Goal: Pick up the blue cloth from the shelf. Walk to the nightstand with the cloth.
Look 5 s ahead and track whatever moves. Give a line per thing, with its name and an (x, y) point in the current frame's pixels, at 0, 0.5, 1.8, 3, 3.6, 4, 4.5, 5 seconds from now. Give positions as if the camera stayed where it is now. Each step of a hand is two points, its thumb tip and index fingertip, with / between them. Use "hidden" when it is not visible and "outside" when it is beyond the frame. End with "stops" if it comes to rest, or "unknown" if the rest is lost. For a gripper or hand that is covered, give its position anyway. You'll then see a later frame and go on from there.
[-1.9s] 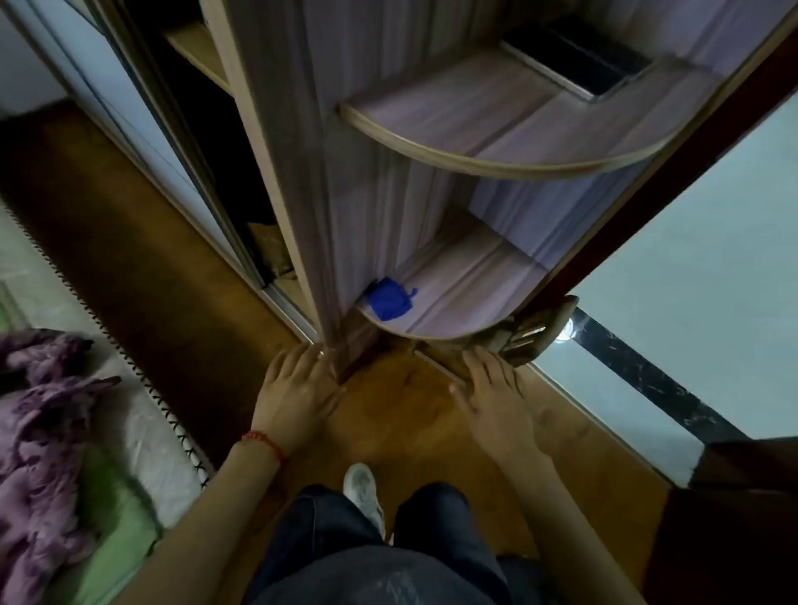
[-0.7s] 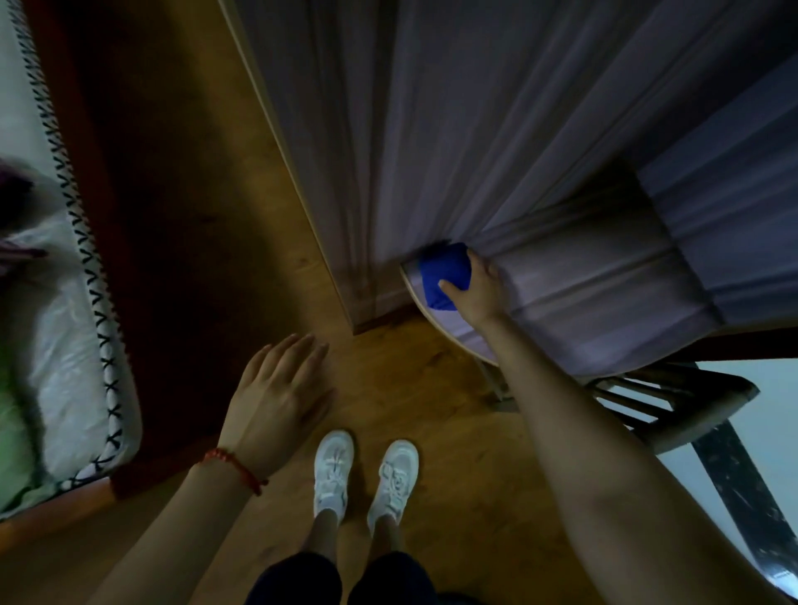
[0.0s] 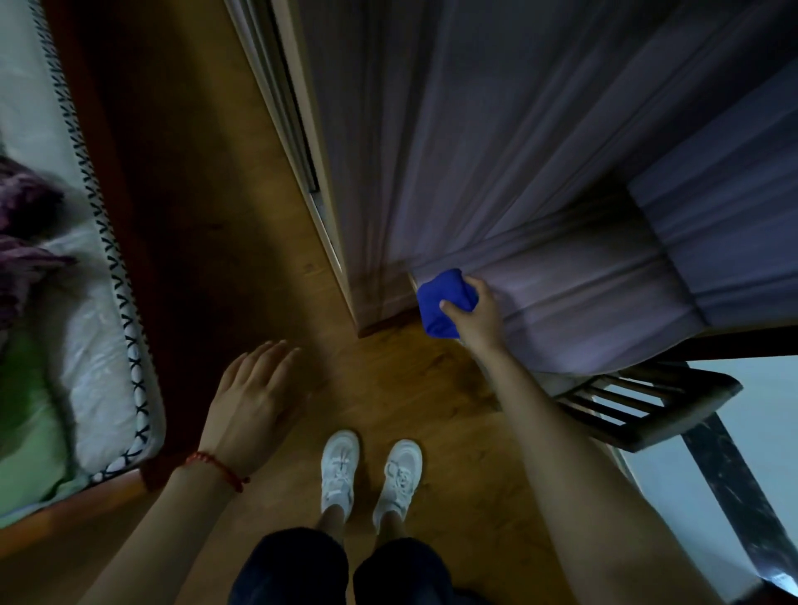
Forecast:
blue cloth: (445, 302) (419, 333) outside hidden hidden hidden hidden hidden
left hand: (312, 375)/(292, 357) (191, 388)/(187, 358) outside unknown
right hand: (443, 301)/(460, 278) (417, 334)/(434, 282) outside unknown

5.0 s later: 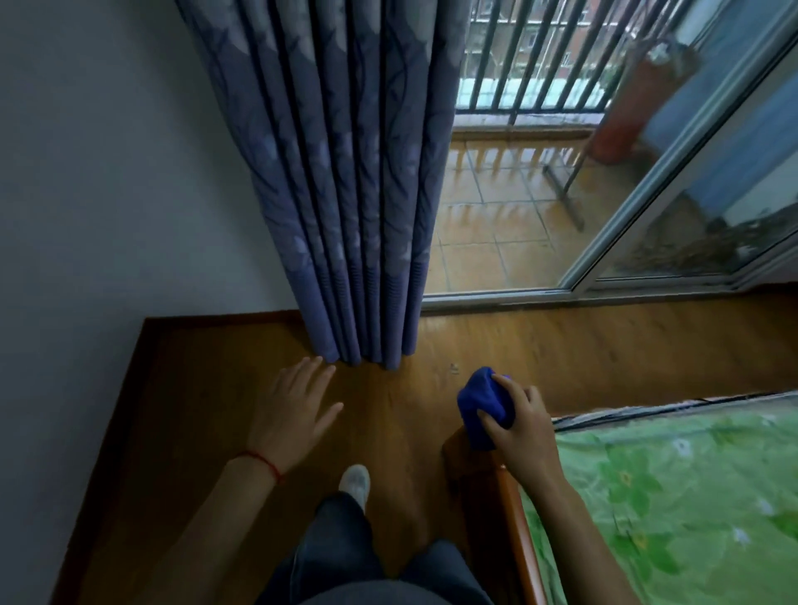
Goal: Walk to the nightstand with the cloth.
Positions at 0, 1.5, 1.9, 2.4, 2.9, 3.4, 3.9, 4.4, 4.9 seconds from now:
blue cloth: (484, 404) (646, 311) (703, 296) outside outside outside outside outside outside
left hand: (336, 406)/(323, 377) (603, 231)/(603, 228) (650, 217)/(648, 220) (783, 221)/(782, 220) outside outside outside outside outside
right hand: (481, 411)/(493, 371) (644, 307)/(677, 311) (699, 294)/(737, 301) outside outside outside outside outside outside

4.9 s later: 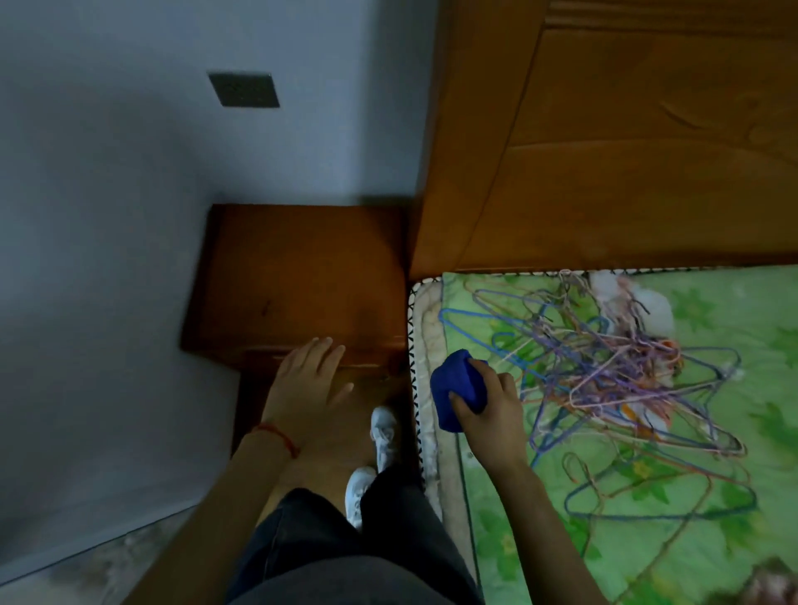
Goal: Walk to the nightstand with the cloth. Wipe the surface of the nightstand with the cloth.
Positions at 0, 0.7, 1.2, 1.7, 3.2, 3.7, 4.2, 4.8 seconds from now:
blue cloth: (456, 388) (422, 301) (394, 317) (388, 334) (387, 272) (382, 256) (382, 232) (377, 209)
left hand: (353, 371)/(329, 365) (360, 298)/(341, 297) (344, 315)/(339, 304) (341, 315)/(339, 303) (339, 289)/(334, 276) (341, 285)/(335, 272) (339, 264)/(333, 253) (338, 268)/(333, 251)
right hand: (455, 392)/(470, 357) (420, 301)/(428, 283) (393, 314)/(408, 304) (387, 325)/(407, 333) (377, 268)/(398, 264) (370, 252)/(391, 247) (376, 226)/(397, 220) (369, 206)/(390, 198)

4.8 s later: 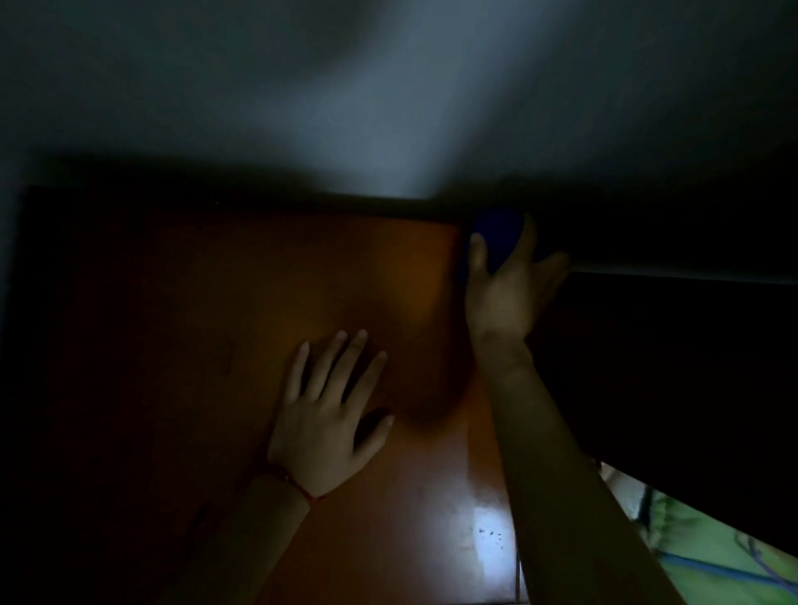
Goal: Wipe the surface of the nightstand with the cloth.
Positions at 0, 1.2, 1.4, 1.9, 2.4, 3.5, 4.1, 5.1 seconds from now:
blue cloth: (495, 241) (464, 391) (456, 497) (466, 546) outside (417, 465) (416, 435) (426, 236)
left hand: (390, 406)/(377, 350) (375, 445)/(363, 388) (369, 531)/(359, 468) (369, 561)/(357, 497) (347, 583)/(338, 521) (345, 504)/(337, 446) (342, 435)/(329, 383) (344, 388)/(331, 334)
right hand: (478, 234)/(533, 214) (434, 391)/(487, 358) (428, 494)/(476, 452) (439, 547)/(486, 503) outside/(461, 572) (389, 471)/(443, 433) (386, 436)/(437, 401) (398, 232)/(448, 204)

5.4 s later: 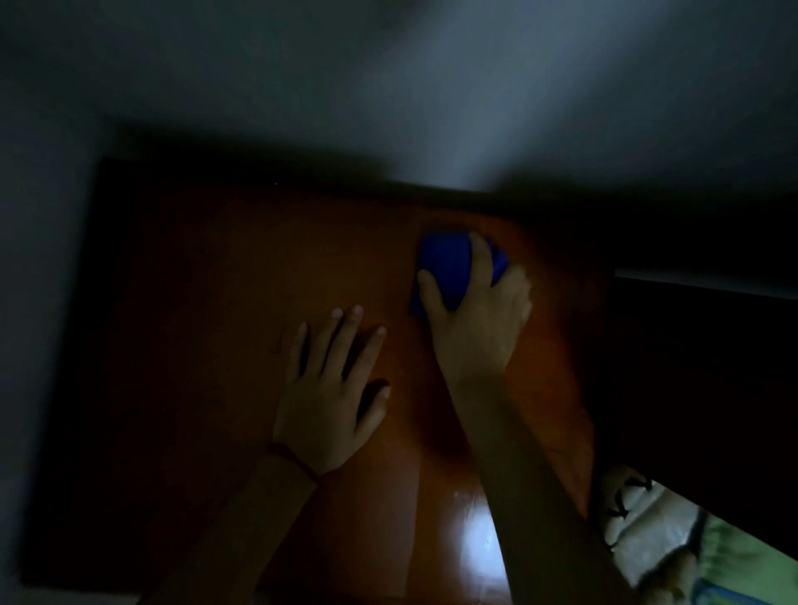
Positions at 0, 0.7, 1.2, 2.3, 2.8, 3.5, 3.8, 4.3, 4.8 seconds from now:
blue cloth: (454, 268) (420, 402) (409, 477) (328, 594) (366, 461) (361, 455) (387, 340) (401, 279) (361, 212)
left hand: (385, 378)/(377, 323) (347, 481)/(342, 420) (346, 480)/(341, 418) (262, 541)/(258, 488) (255, 547)/(251, 493) (273, 462)/(267, 405) (317, 367)/(307, 315) stops
right hand: (425, 271)/(477, 234) (391, 400)/(444, 367) (378, 476)/(437, 444) (295, 602)/(358, 553) (333, 462)/(397, 430) (331, 450)/(388, 415) (359, 340)/(416, 309) (371, 280)/(426, 246) (332, 213)/(380, 168)

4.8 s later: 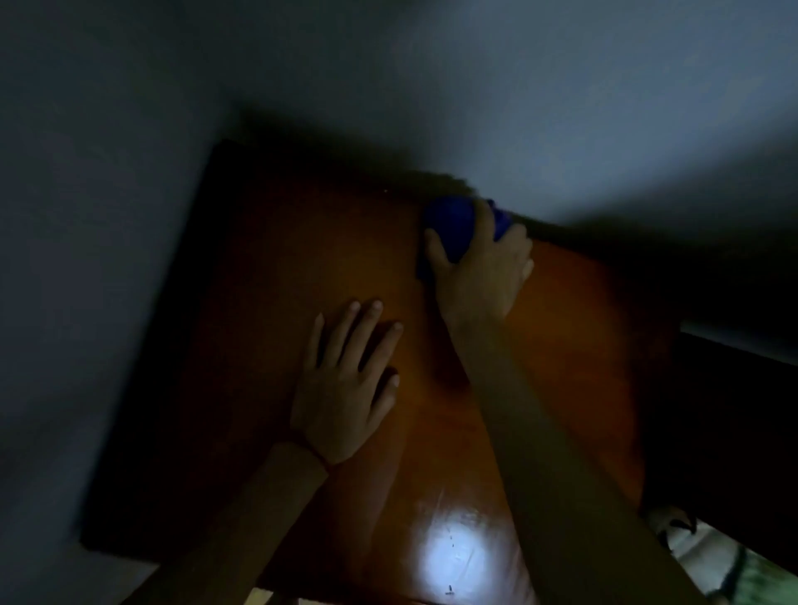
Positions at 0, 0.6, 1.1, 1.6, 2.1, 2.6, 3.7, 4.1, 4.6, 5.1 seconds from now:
blue cloth: (460, 231) (421, 331) (412, 386) (381, 434) (362, 499) (320, 558) (379, 359) (397, 279) (368, 204) (341, 289)
left hand: (395, 366)/(393, 318) (360, 376)/(357, 324) (332, 445)/(332, 391) (311, 509)/(312, 453) (256, 536)/(250, 485) (253, 540)/(248, 486) (313, 385)/(303, 334) (319, 346)/(309, 297) (319, 346)/(309, 298) (293, 356)/(279, 314)
right hand: (435, 228)/(485, 192) (393, 324)/(443, 293) (385, 385)/(438, 358) (352, 436)/(407, 400) (333, 507)/(389, 468) (289, 567)/(346, 510) (350, 357)/(398, 317) (368, 282)/(413, 244) (343, 205)/(384, 157) (308, 296)/(347, 247)

